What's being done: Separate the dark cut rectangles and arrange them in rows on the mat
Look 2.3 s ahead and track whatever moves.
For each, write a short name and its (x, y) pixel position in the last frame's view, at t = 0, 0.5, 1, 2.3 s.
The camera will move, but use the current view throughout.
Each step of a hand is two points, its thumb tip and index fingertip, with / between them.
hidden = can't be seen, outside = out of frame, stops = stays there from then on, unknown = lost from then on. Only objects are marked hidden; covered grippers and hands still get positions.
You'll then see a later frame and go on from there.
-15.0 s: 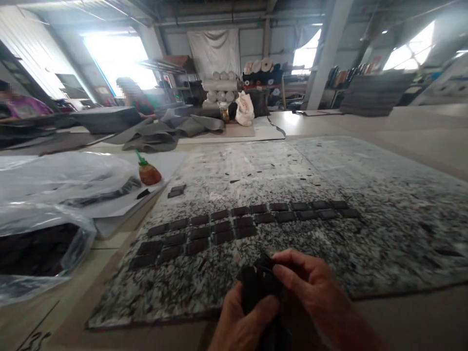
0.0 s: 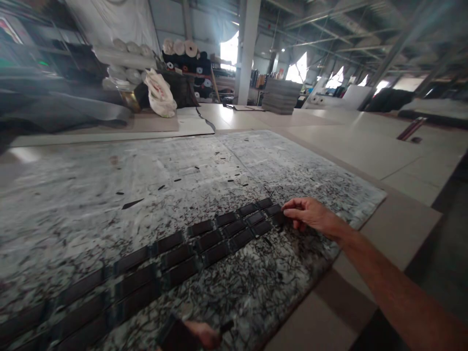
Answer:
dark cut rectangle: (280, 217) (278, 219) (277, 227) hidden
right hand: (283, 214)/(283, 212) (281, 217)/(282, 214) (271, 226)/(276, 223) unknown

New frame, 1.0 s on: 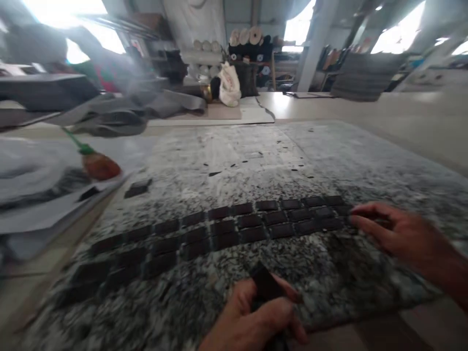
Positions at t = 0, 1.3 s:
left hand: (293, 303)/(292, 301) outside
right hand: (342, 218)/(345, 218) (59, 338)/(64, 339)

